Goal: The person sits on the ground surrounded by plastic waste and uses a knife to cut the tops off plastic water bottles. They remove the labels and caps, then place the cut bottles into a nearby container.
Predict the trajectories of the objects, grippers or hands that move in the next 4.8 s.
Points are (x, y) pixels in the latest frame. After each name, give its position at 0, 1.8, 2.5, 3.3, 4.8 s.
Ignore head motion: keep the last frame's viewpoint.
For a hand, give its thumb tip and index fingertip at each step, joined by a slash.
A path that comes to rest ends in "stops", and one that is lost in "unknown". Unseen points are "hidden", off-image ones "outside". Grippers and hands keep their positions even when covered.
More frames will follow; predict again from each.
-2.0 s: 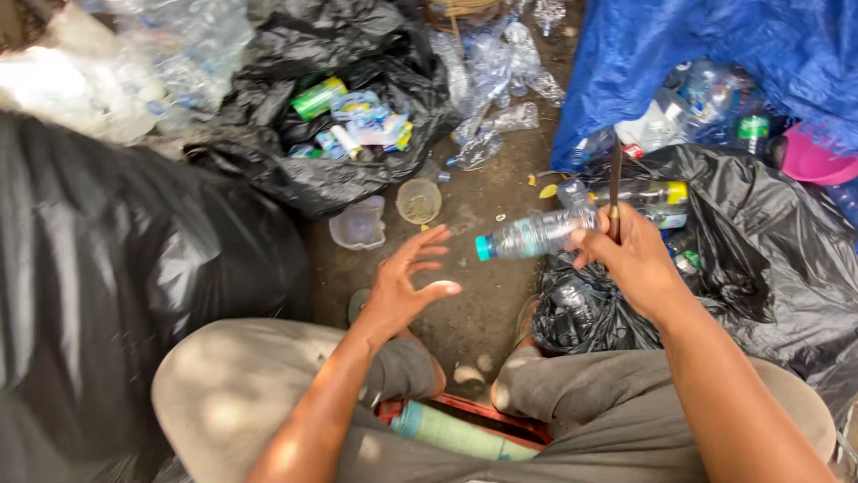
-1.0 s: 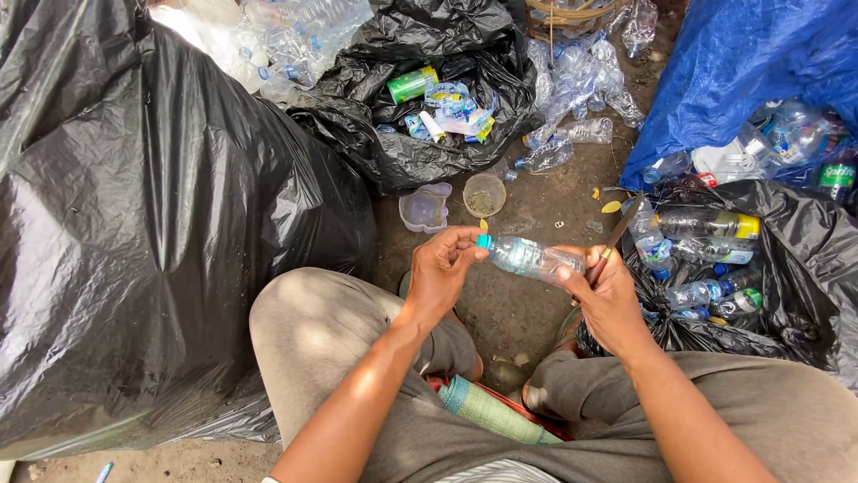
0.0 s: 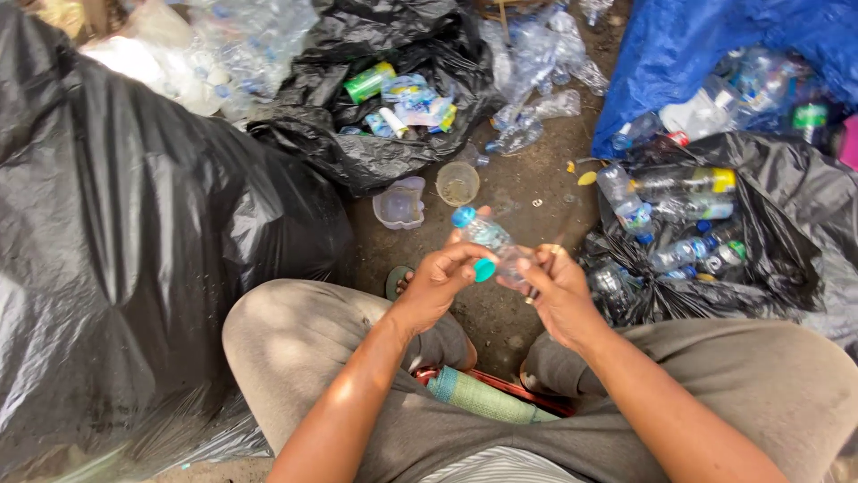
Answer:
clear plastic bottle with teal neck ring: (493, 246) (473, 270) (463, 266) (474, 274) (480, 276)
knife with wooden handle: (543, 258) hidden (502, 304) (506, 312) (510, 311)
pale green bottle label: (487, 236) (474, 259) (463, 255) (476, 266) (481, 266)
left hand: (474, 266)/(490, 257) (456, 242)/(479, 231) (439, 236)/(472, 235) (448, 244)/(482, 240) (449, 253)/(481, 231)
right hand: (520, 262)/(534, 258) (817, 430)/(810, 432) (514, 333)/(522, 336) (512, 337)/(524, 351) (517, 333)/(518, 350)

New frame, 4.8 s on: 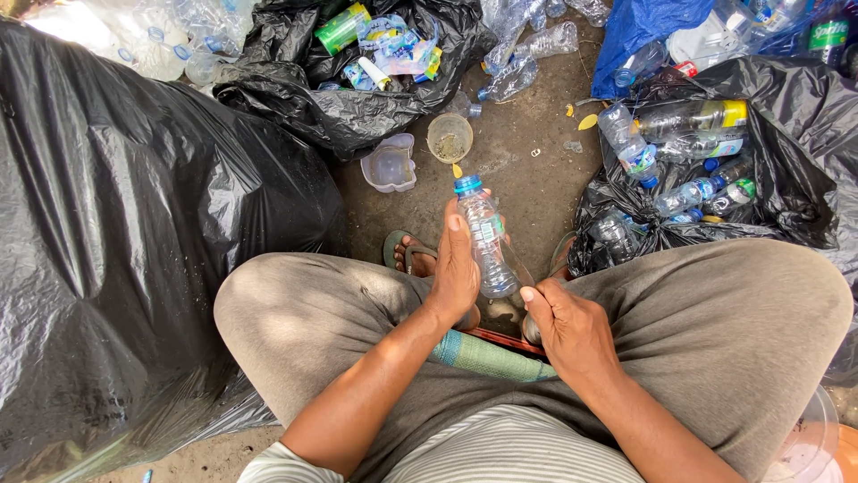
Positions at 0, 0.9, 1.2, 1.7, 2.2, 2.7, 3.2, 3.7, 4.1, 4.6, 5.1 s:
clear plastic bottle with teal neck ring: (485, 239) (513, 254) (520, 258) (504, 249) (502, 245) (496, 240) (495, 242) (503, 242) (535, 251) (540, 255) (541, 262)
knife with wooden handle: (520, 272) (591, 258) (586, 273) (547, 271) (538, 273) (530, 270) (530, 272) (575, 291) (603, 271) (598, 266) (616, 243)
pale green bottle label: (485, 228) (515, 248) (523, 252) (507, 242) (504, 239) (498, 234) (498, 234) (505, 235) (546, 255) (559, 251) (545, 257)
left hand: (450, 220)/(481, 191) (535, 270)/(517, 221) (529, 261)/(525, 224) (488, 234)/(504, 219) (481, 232)/(499, 206) (470, 232)/(486, 198) (471, 232)/(483, 196) (477, 229)/(497, 202) (538, 273)/(525, 222) (552, 280)/(543, 227) (559, 285)/(547, 234)
right hand: (530, 294)/(532, 311) (583, 255)/(569, 275) (531, 273)/(571, 278) (563, 282)/(564, 310) (550, 288)/(565, 312) (540, 290)/(551, 316) (539, 292)/(555, 319) (553, 286)/(549, 287) (556, 266)/(562, 261) (566, 259)/(562, 271) (581, 256)/(575, 263)

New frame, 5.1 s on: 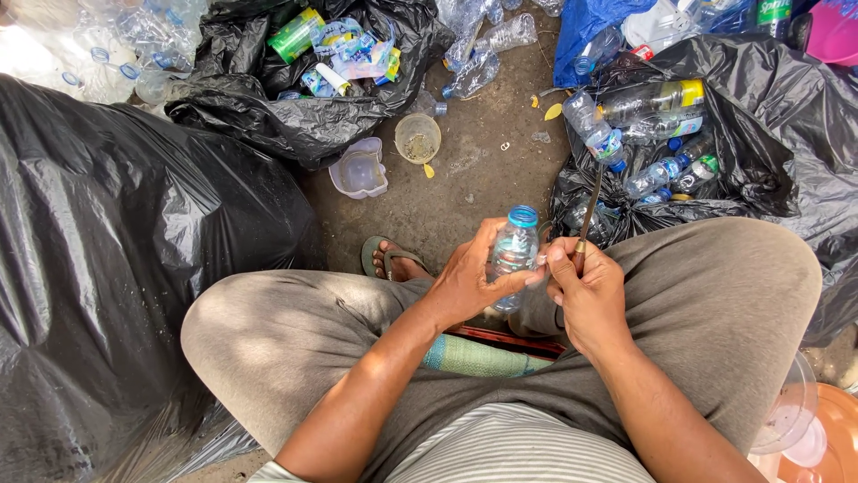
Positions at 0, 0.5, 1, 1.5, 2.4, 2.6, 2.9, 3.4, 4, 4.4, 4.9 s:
clear plastic bottle with teal neck ring: (513, 255) (524, 257) (514, 271) (528, 292) (360, 175) (334, 157) (321, 151) (363, 163) (446, 220) (449, 233) (451, 233)
knife with wooden handle: (586, 231) (603, 227) (580, 243) (628, 219) (490, 119) outside outside (392, 5) (488, 198) (479, 227) hidden
pale green bottle label: (517, 250) (528, 254) (521, 257) (550, 178) (434, 143) (353, 26) outside hidden hidden hidden hidden
left hand: (532, 277)/(517, 226) (536, 280)/(524, 231) (509, 253)/(525, 244) (533, 312)/(523, 268) (363, 170)/(359, 154) (333, 156)/(321, 139) (330, 152)/(315, 142) (379, 166)/(354, 153) (450, 223)/(435, 204) (440, 245)/(439, 223) (440, 247)/(435, 224)
right hand: (553, 246)/(547, 254) (563, 246)/(559, 253) (526, 265)/(540, 247) (596, 203)/(596, 221) (456, 137)/(470, 150) (366, 26)/(371, 33) outside (376, 50)/(400, 61) (494, 204)/(514, 219) (489, 227)/(502, 232) (477, 227)/(488, 232)

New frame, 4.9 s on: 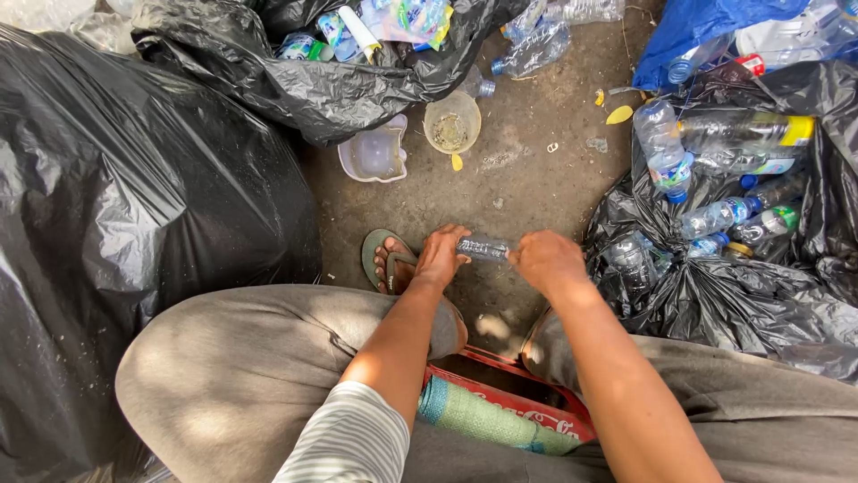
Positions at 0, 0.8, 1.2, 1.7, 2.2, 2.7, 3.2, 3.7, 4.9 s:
clear plastic bottle with teal neck ring: (483, 248) (483, 248) (504, 205) (494, 105) (387, 132) (383, 130) (434, 147) (465, 171) (504, 224)
knife with wooden handle: hidden hidden (567, 186) (517, 59) (379, 76) (369, 85) (505, 133) (534, 145) (583, 192)
left hand: (467, 261)/(467, 234) (468, 261)/(466, 236) (479, 226)/(478, 182) (430, 197)/(397, 161) (413, 239)/(401, 232) (426, 232)/(406, 233) (417, 161)/(421, 158) (440, 155)/(443, 159) (495, 240)/(474, 222)
right hand: (516, 253)/(527, 258) (555, 217)/(572, 236) (527, 206)/(549, 207) (498, 119)/(525, 98) (390, 146)/(408, 121) (387, 143)/(400, 120) (454, 157)/(484, 154) (477, 173)/(507, 173) (535, 226)/(566, 216)

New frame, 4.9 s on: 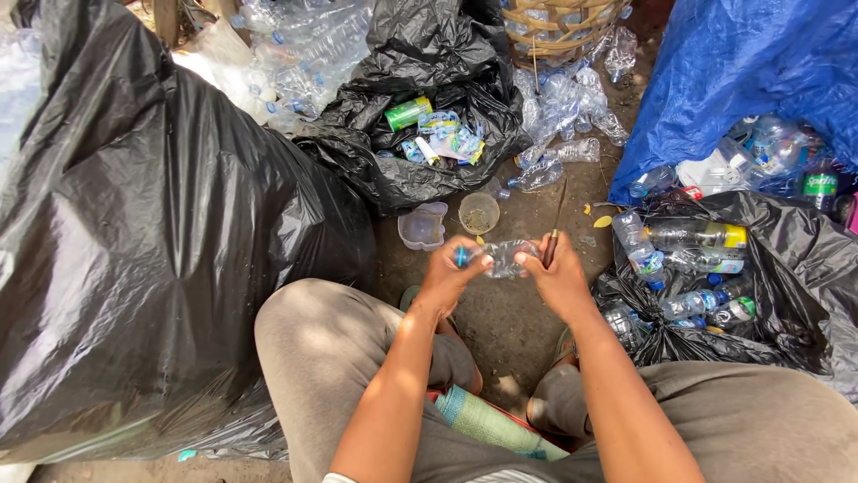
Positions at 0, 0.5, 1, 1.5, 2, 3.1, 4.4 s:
clear plastic bottle with teal neck ring: (500, 259) (492, 269) (505, 258) (540, 259) (725, 334) outside outside
knife with wooden handle: (554, 235) (580, 250) (662, 283) (753, 336) outside outside hidden
small amber jar: (715, 330) hidden hidden hidden hidden hidden (684, 358)
left hand: (493, 259)/(479, 249) (508, 289)/(489, 272) (563, 300)/(551, 288) (603, 318)/(612, 299) (670, 370)/(719, 302) (487, 334)/(498, 304) (425, 343)/(430, 314)
right hand: (522, 257)/(543, 252) (541, 274)/(564, 266) (631, 287)/(644, 292) (708, 339)/(733, 343) outside outside (643, 385)/(688, 365)

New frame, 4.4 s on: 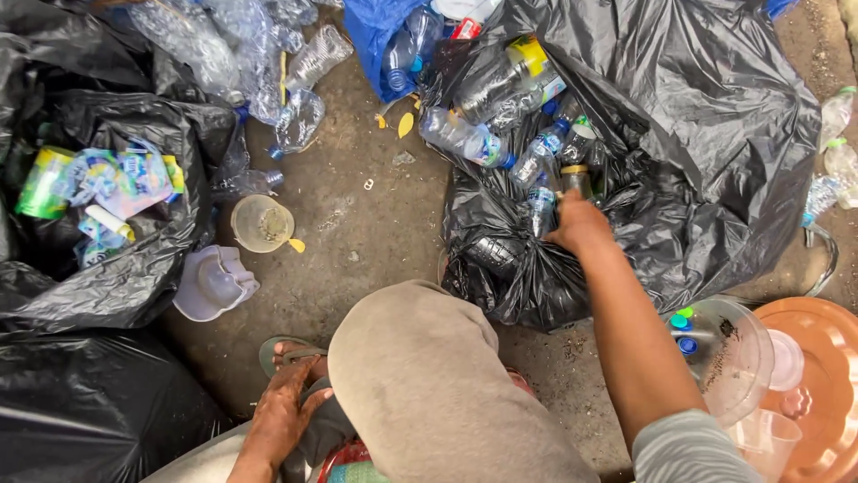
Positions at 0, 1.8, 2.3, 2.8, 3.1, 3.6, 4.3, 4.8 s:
knife with wooden handle: hidden outside outside (563, 124) (575, 144) (607, 193) (133, 450) (195, 387)
small amber jar: (575, 181) (822, 407) (814, 362) (843, 317) (843, 317) (843, 317) hidden hidden
clear bottle with blue cap and blue label: (539, 154) (539, 154) (539, 154) (539, 154) (554, 141) (515, 188) (186, 476) (252, 437)
right hand: (553, 242)/(580, 190) (800, 406)/(850, 428) (829, 366)/outside (545, 173)/(567, 159) (529, 161)/(562, 146) (535, 237)/(567, 213) outside/(152, 475) (215, 422)/(222, 408)

